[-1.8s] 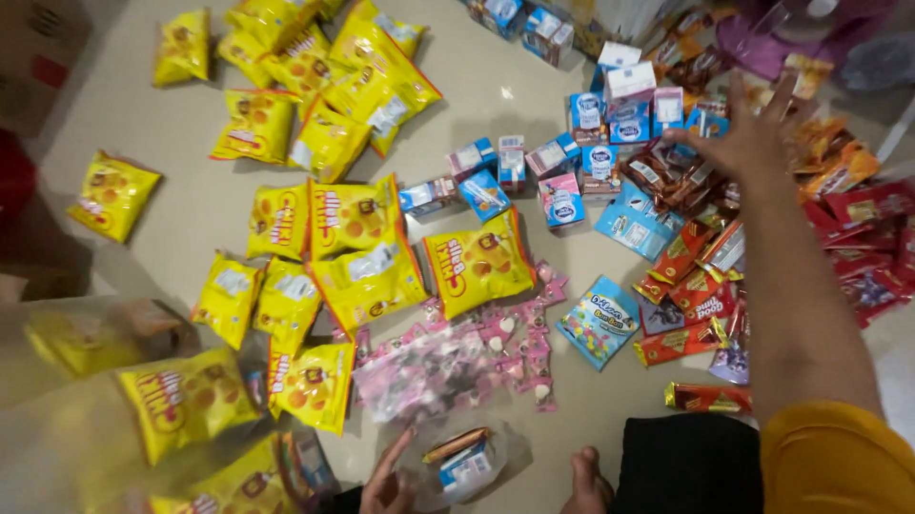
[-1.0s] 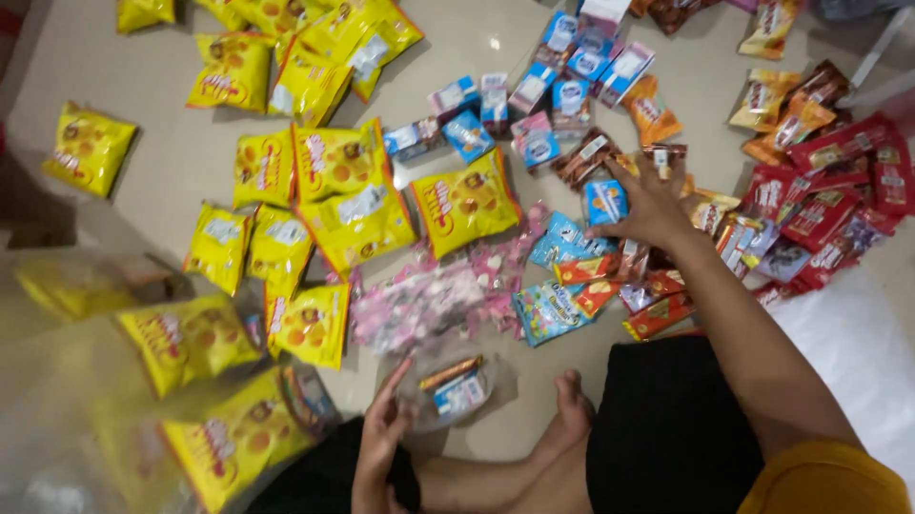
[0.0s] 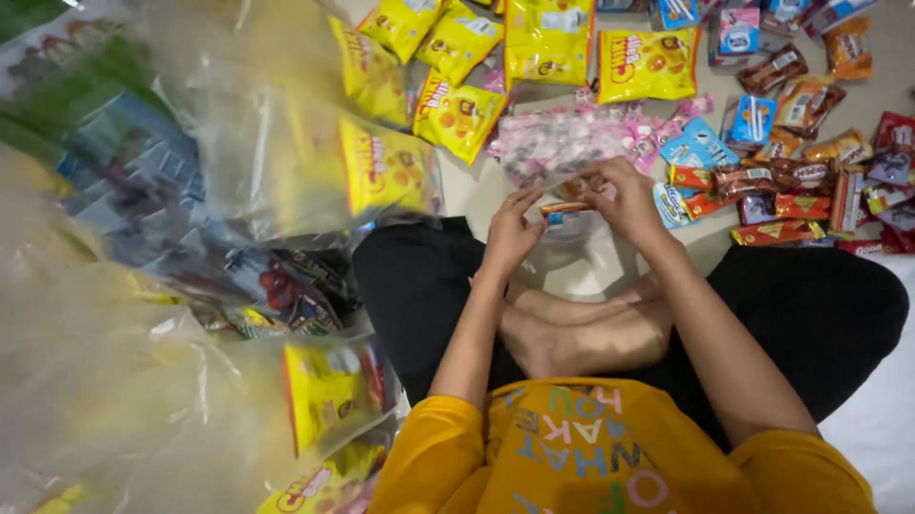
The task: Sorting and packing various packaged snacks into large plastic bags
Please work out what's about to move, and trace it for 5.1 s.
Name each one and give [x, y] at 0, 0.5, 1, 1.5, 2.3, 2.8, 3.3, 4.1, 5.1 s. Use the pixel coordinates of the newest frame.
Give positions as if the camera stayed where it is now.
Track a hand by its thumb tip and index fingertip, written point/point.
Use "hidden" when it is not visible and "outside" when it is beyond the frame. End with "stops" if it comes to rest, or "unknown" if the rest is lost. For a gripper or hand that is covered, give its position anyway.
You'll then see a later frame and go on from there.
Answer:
clear plastic bag: [560, 186] [562, 183] [569, 178] [576, 171] [560, 179] [562, 181] [558, 183] [553, 179] [559, 173]
cream and orange snack packet: [575, 187] [556, 201] [571, 190] [581, 190] hidden hidden hidden hidden [563, 187]
red snack packet: hidden hidden hidden [883, 219] [565, 187] [569, 193] [558, 202] [555, 195] [563, 181]
left hand: [544, 224]/[545, 192] [541, 221]/[547, 181] [532, 219]/[543, 179] [537, 216]/[544, 177] [545, 223]/[545, 179] [541, 224]/[547, 176] [534, 225]/[547, 177] [532, 223]/[543, 170] [529, 219]/[543, 168]
right hand: [579, 200]/[580, 174] [579, 205]/[570, 207] [846, 201]/[865, 187] [898, 210]/[900, 230] [582, 190]/[585, 182] [605, 188]/[603, 193] [581, 207]/[572, 198] [571, 214]/[573, 187] [610, 195]/[580, 185]

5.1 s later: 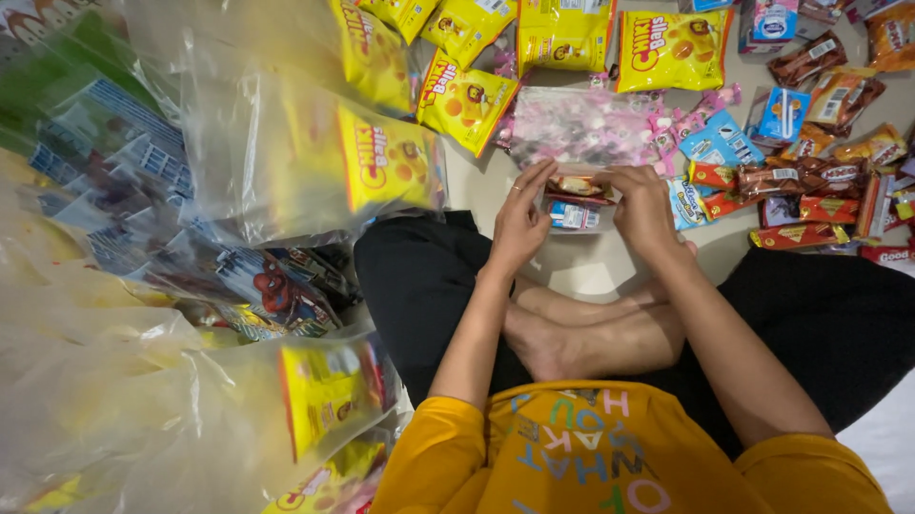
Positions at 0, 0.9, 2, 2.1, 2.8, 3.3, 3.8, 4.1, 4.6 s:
clear plastic bag: [575, 168] [563, 166] [566, 168] [566, 162] [561, 149] [562, 160] [561, 166] stops
small pink candy: hidden hidden hidden hidden [635, 89] [646, 108] [610, 177] [611, 185] hidden
left hand: [541, 218]/[559, 165] [540, 213]/[559, 159] [535, 209]/[548, 157] [535, 210]/[547, 156] [542, 202]/[551, 144] [535, 202]/[547, 150] [537, 220]/[548, 160] stops
right hand: [626, 192]/[596, 180] [588, 175]/[592, 171] [708, 145]/[692, 125] [693, 135]/[676, 116] [634, 116]/[615, 73] [645, 103]/[650, 93] [624, 187]/[615, 167] [632, 196]/[605, 174] [629, 174]/[626, 156]

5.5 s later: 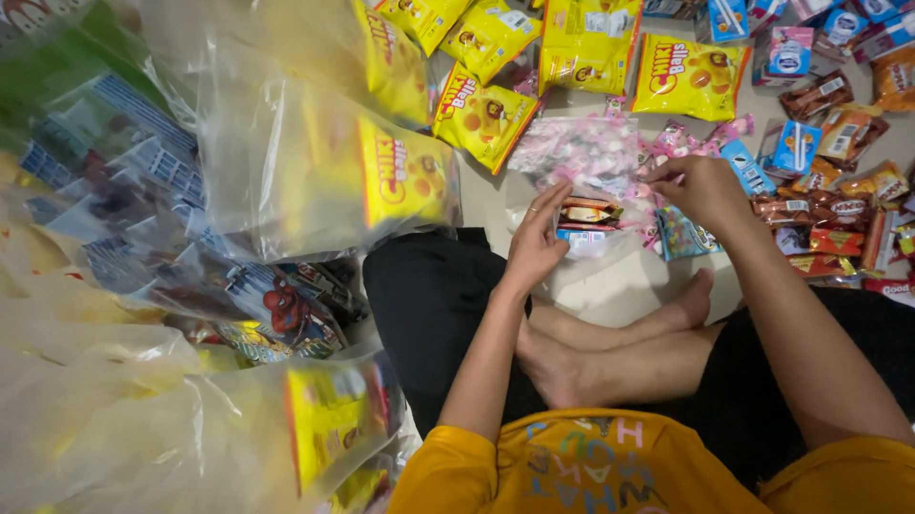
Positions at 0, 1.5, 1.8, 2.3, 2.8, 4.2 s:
clear plastic bag: [583, 193] [576, 179] [579, 190] [584, 199] [584, 198] [651, 226]
yellow Chiki Balls bag: [689, 77] [686, 83] [699, 106] [611, 201] [598, 207] [616, 254]
left hand: [558, 245]/[573, 186] [557, 233]/[568, 200] [558, 232]/[567, 203] [546, 238]/[551, 194] [540, 234]/[548, 189] [615, 239]/[568, 108]
right hand: [653, 191]/[651, 180] [691, 79]/[674, 103] [700, 111]/[686, 127] [624, 222]/[638, 216] [627, 240]/[621, 218] [734, 202]/[727, 155]

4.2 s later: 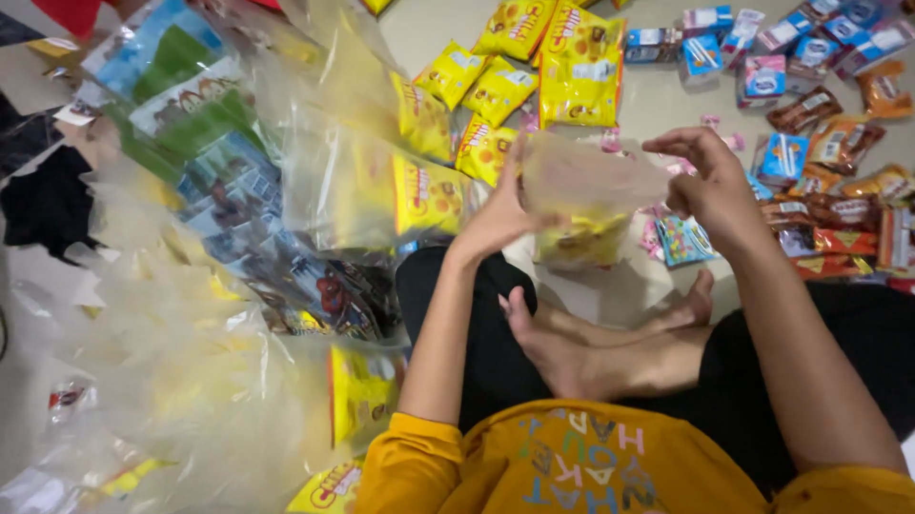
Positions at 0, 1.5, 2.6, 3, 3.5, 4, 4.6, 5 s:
clear plastic bag: [586, 197] [387, 215] [385, 195] stops
yellow Chiki Balls bag: [583, 236] [436, 219] [432, 202] stops
clear plastic bag: hidden hidden outside outside outside outside [719, 294] [647, 273]
left hand: [571, 216]/[532, 126] [302, 57]/[288, 54] [537, 271]/[545, 263] [537, 271]/[546, 264] [535, 272]/[544, 265] [578, 259]/[585, 233] [662, 309]/[684, 281] [603, 282]/[599, 271]
right hand: [677, 188]/[663, 151] [693, 252]/[699, 242] [859, 422]/[907, 410] [887, 430]/[901, 420] outside outside [739, 291]/[723, 298] [681, 230]/[671, 228]

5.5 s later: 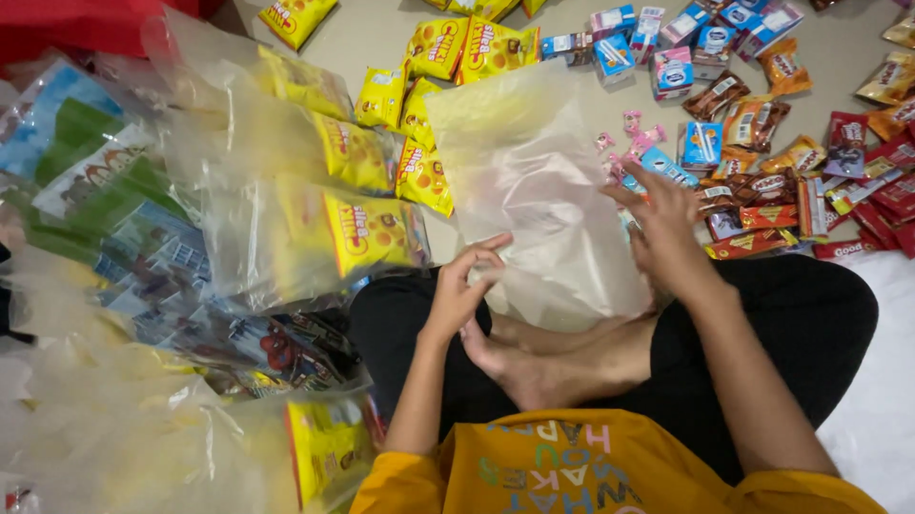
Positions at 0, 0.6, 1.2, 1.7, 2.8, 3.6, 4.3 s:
clear plastic bag: [536, 193] [535, 232] [542, 227] [539, 225] [529, 204] [525, 200] [522, 210]
pink and blue milk carton: [672, 73] [672, 73] [672, 73] [672, 73] [672, 73] [597, 115] [542, 261]
left hand: [496, 279]/[504, 272] [502, 265]/[498, 264] [511, 268]/[504, 258] [529, 262]/[524, 264] [499, 255]/[519, 226] [503, 259]/[524, 221] [507, 267]/[524, 234]
right hand: [626, 230]/[607, 199] [585, 271]/[577, 256] [568, 274]/[598, 264] [566, 274]/[601, 260] [638, 122]/[653, 105] [595, 135]/[597, 124] [560, 270]/[552, 249]

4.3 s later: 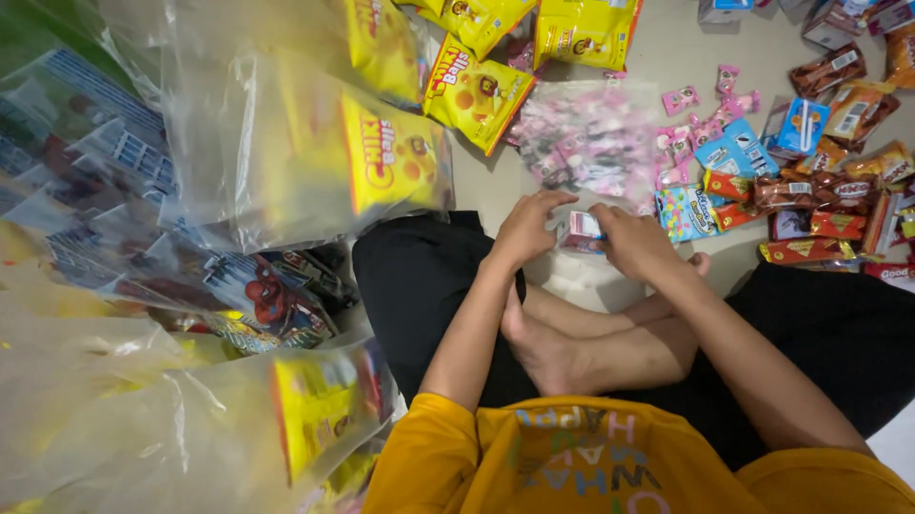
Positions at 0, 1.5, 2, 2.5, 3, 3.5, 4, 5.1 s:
clear plastic bag: [586, 171] [602, 145] [588, 161] [582, 158] [582, 163] [586, 166] [589, 161] [580, 163]
pink and blue milk carton: [583, 231] [601, 201] [584, 212] [580, 218] [580, 225] [587, 225] [589, 222] [572, 228]
brown snack packet: [826, 71] [842, 66] [674, 126] [592, 191] [580, 201] [588, 201] [589, 198] hidden
orange-red wafer packet: [728, 186] [728, 186] [728, 186] [728, 186] [728, 186] [713, 186] [731, 151] [566, 205]
left hand: [549, 234]/[577, 199] [555, 218]/[593, 169] [554, 219]/[577, 173] [547, 220]/[565, 168] [547, 220]/[568, 170] [548, 218]/[576, 177] [553, 209]/[575, 184] [540, 209]/[559, 175]
right hand: [599, 245]/[595, 218] [790, 78]/[848, 69] [690, 149]/[700, 134] [596, 203]/[597, 183] [636, 186]/[625, 182] [728, 210]/[724, 174] [725, 152]/[728, 148] [588, 213]/[571, 208]

